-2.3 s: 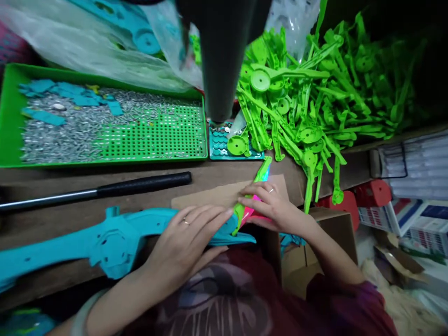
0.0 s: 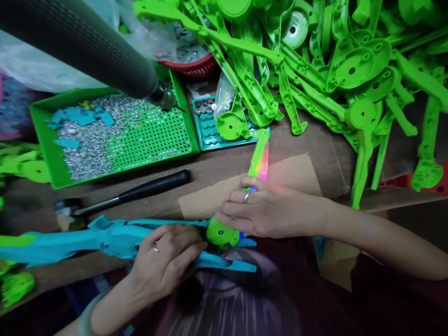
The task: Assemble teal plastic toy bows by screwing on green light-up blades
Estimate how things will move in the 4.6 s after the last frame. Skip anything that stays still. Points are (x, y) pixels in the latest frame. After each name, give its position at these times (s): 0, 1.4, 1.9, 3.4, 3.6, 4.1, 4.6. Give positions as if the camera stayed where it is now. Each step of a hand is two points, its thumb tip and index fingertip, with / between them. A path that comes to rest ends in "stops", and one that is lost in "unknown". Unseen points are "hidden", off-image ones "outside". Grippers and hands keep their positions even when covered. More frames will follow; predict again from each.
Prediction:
teal plastic bow body: (115, 239) (122, 236) (126, 235) (108, 236) (112, 233) (112, 232) (101, 248)
green light-up blade: (252, 179) (266, 186) (262, 185) (258, 179) (257, 179) (258, 178) (249, 195)
left hand: (186, 245)/(200, 247) (206, 248)/(204, 227) (197, 239)/(199, 229) (180, 236)/(201, 234) (180, 234)/(200, 230) (194, 242)/(203, 219) (202, 251)/(190, 237)
right hand: (235, 219)/(221, 217) (227, 230)/(226, 226) (229, 229)/(227, 226) (228, 238)/(218, 215) (228, 229)/(219, 215) (230, 255)/(221, 219) (238, 252)/(228, 241)

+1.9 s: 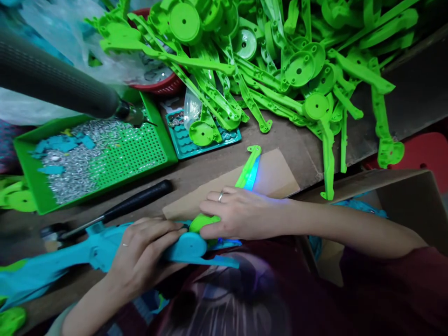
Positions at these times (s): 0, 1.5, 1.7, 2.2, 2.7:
teal plastic bow body: (106, 248) (89, 251) (94, 249) (93, 248) (83, 266)
green light-up blade: (241, 185) (236, 179) (234, 179) (232, 177) (226, 195)
left hand: (184, 246)/(182, 235) (164, 244)/(187, 240) (165, 242)/(186, 236) (178, 248)/(186, 225) (187, 256)/(170, 242)
right hand: (210, 230)/(210, 228) (210, 239)/(199, 218) (209, 230)/(201, 218) (210, 254)/(200, 220) (222, 252)/(210, 242)

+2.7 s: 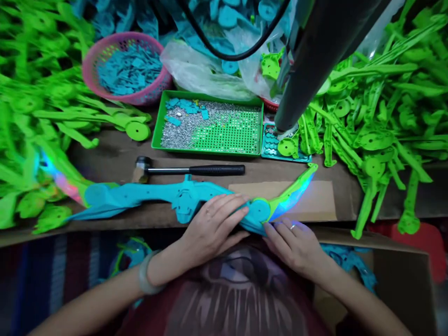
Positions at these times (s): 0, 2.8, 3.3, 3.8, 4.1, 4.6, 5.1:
green light-up blade: (288, 196) (291, 212) (289, 212) (289, 211) (290, 207) (294, 194) (286, 182)
right hand: (269, 237)/(265, 225) (260, 236)/(253, 228) (258, 241)/(251, 228) (258, 235)/(250, 222) (266, 235)/(253, 222) (270, 222)/(260, 218) (275, 212)/(264, 207)

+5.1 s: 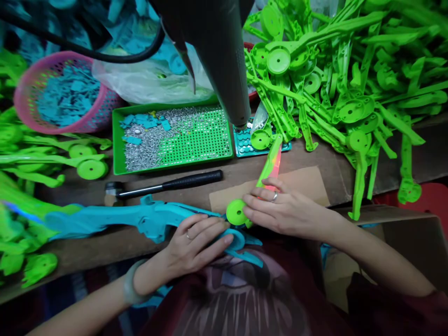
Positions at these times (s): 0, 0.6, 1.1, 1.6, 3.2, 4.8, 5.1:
teal plastic bow body: (151, 219) (154, 224) (156, 225) (162, 225) (161, 219) (161, 215) (153, 218)
green light-up blade: (265, 179) (273, 191) (285, 202) (282, 198) (270, 194) (274, 197) (273, 191)
left hand: (216, 240)/(228, 239) (217, 247)/(231, 236) (211, 241)/(226, 238) (207, 244)/(230, 242) (209, 239)/(221, 240) (207, 234)/(213, 244) (203, 240)/(219, 243)
right hand: (257, 216)/(246, 211) (261, 234)/(248, 229) (261, 239)/(250, 236) (269, 238)/(257, 239) (257, 232)/(246, 225) (248, 239)/(239, 225) (249, 227)/(236, 219)

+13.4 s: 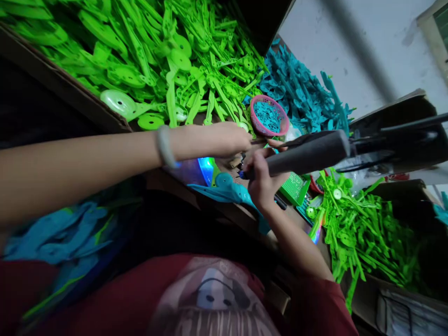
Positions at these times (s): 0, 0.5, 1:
grey electric screwdriver: (305, 156) (272, 159) (318, 156)
left hand: (246, 152)/(246, 156) (214, 168)/(216, 173) (248, 171)/(250, 174)
right hand: (261, 152)/(274, 145) (227, 160)/(241, 154) (265, 148)/(271, 144)

